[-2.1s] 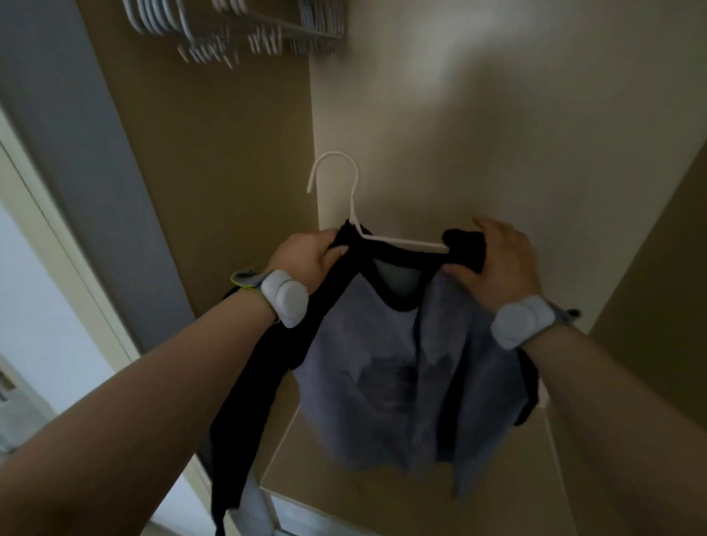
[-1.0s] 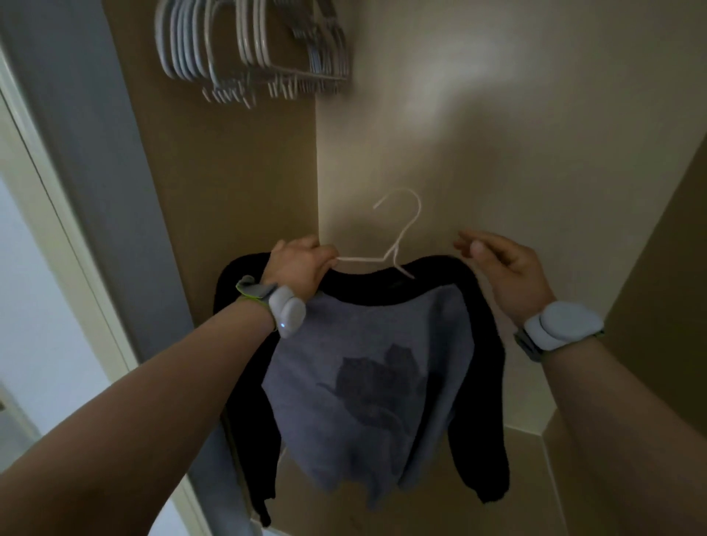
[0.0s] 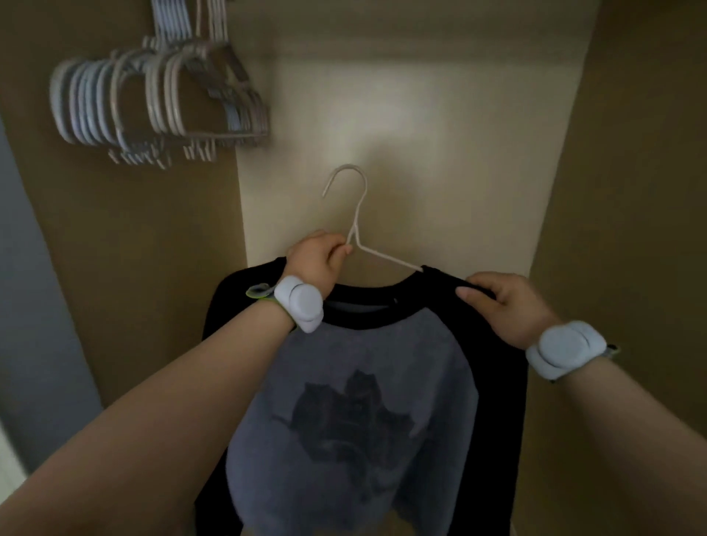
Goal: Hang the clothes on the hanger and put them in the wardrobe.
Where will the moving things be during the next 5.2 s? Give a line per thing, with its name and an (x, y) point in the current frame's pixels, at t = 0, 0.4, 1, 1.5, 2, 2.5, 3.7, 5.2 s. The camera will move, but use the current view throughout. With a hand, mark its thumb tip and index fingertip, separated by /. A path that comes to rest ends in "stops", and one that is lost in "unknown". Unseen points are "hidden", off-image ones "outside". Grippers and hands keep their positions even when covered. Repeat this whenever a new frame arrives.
gray sweatshirt with black sleeves: (362, 414) (431, 355) (579, 224) (643, 224) (525, 483) (525, 483) outside (542, 379)
pale pink hanger: (356, 243) (446, 161) outside outside (524, 412) (524, 412) (465, 525) (558, 214)
left hand: (350, 243)/(347, 249) (428, 209)/(420, 172) (542, 113)/(533, 79) (560, 147)/(554, 120) (517, 325)/(513, 306) (441, 481)/(435, 465) (450, 533)/outside (546, 212)/(531, 225)
right hand: (459, 288)/(460, 302) (561, 217)/(563, 244) outside outside (629, 301)/(630, 291) (538, 511)/(537, 508) outside (652, 278)/(649, 272)

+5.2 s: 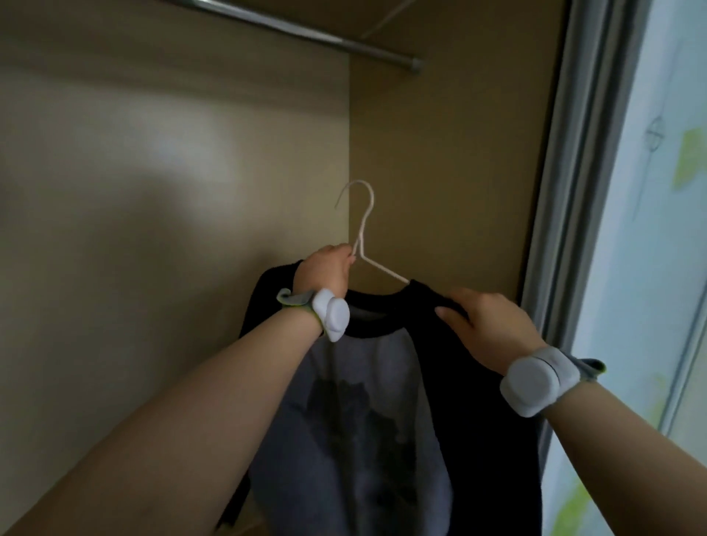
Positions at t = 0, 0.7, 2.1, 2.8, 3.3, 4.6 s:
gray sweatshirt with black sleeves: (381, 425) (410, 257) (347, 276) hidden hidden hidden
pale pink hanger: (360, 254) (406, 60) hidden hidden hidden hidden
left hand: (350, 251)/(340, 263) (374, 130)/(374, 120) (33, 292)/(21, 265) unknown
right hand: (435, 302)/(432, 295) (483, 92)/(485, 111) (123, 267)/(115, 226) unknown

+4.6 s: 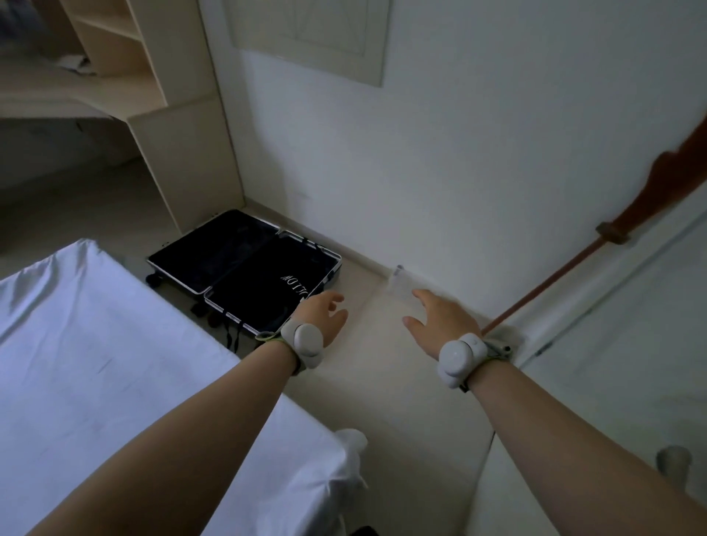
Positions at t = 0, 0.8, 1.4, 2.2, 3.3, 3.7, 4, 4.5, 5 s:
black printed sweatshirt: (293, 285) (293, 285) (293, 285) (293, 285) (291, 277) (288, 257) (287, 236) (284, 212) (273, 175)
left hand: (345, 307)/(342, 293) (338, 212)/(328, 209) (277, 219)/(265, 218) (282, 264)/(272, 265) (294, 286)/(297, 292) (290, 261)/(292, 262) (297, 250)/(280, 253) (272, 223)/(270, 223) (244, 156)/(244, 155)
right hand: (404, 311)/(415, 285) (380, 202)/(377, 192) (316, 204)/(311, 197) (302, 247)/(298, 243) (302, 290)/(301, 285) (306, 258)/(298, 259) (296, 234)/(289, 232) (290, 196)/(286, 194) (268, 164)/(265, 169)

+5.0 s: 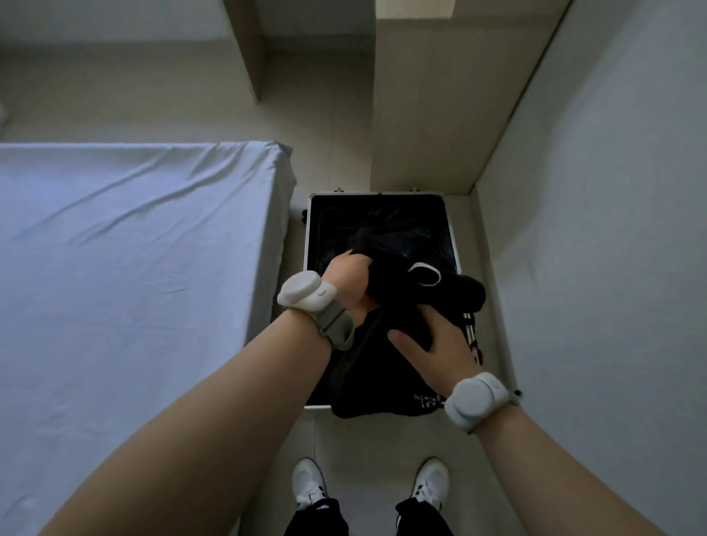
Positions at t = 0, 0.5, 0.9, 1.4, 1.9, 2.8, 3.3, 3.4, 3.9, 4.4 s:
black printed sweatshirt: (403, 326) (309, 285) (211, 330) (43, 385) outside hidden hidden hidden hidden hidden
left hand: (372, 261)/(375, 256) (284, 266)/(274, 227) (121, 231)/(142, 232) outside unknown
right hand: (385, 329)/(393, 310) (279, 217)/(279, 223) (112, 194)/(109, 175) outside unknown

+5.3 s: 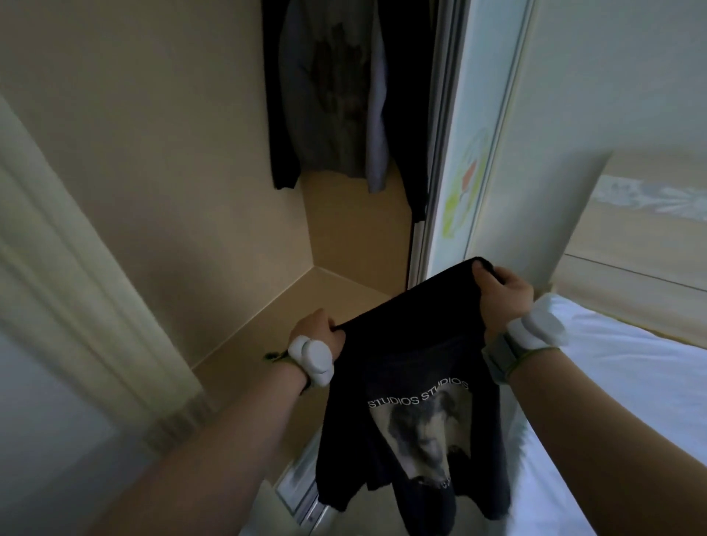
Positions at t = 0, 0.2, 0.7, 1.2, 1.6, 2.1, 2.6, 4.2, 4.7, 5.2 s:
black printed sweatshirt: (418, 398) (410, 338) (356, 251) (323, 230) (296, 194) (230, 168) (213, 167) (379, 280) (343, 293) (307, 306)
pale pink hanger: hidden hidden hidden hidden hidden outside outside (313, 205) (334, 206) (345, 185)
left hand: (338, 326)/(333, 328) (350, 285)/(356, 287) (328, 167)/(333, 183) (257, 123)/(268, 140) (189, 53)/(204, 82) outside outside (333, 215)/(334, 228) unknown
right hand: (476, 258)/(472, 270) (453, 225)/(449, 238) (374, 191)/(376, 197) (306, 174)/(304, 176) (231, 55)/(229, 70) outside outside (295, 179)/(281, 178) (320, 173)/(319, 189) (333, 154)/(334, 167)

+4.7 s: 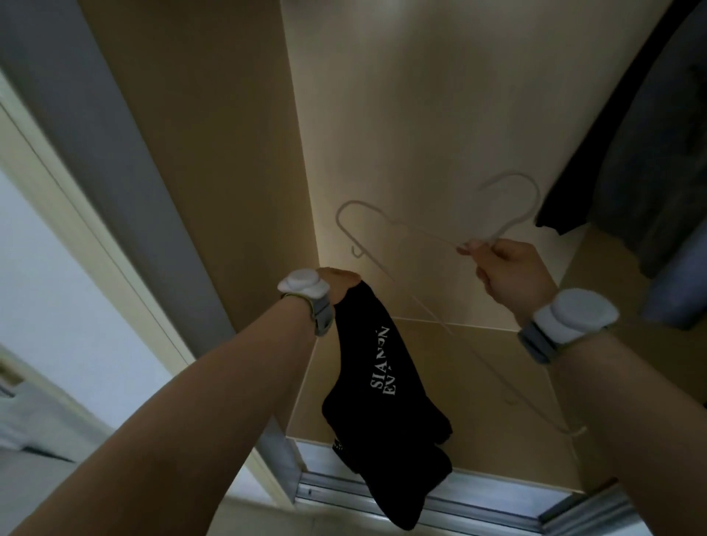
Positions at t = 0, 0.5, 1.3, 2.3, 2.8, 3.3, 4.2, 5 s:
black printed sweatshirt: (384, 382) (353, 354) (355, 363) (380, 346) (363, 325) (375, 315) (411, 313) (395, 314)
pale pink hanger: (458, 287) (485, 273) (494, 293) (445, 284) (445, 257) (496, 264) (501, 267) (482, 237)
right hand: (471, 237)/(460, 255) (504, 223)/(489, 241) (504, 250)/(494, 273) (447, 230)/(465, 263) (450, 209)/(461, 242) (514, 214)/(503, 238) (522, 225)/(509, 243) (491, 180)/(486, 194)

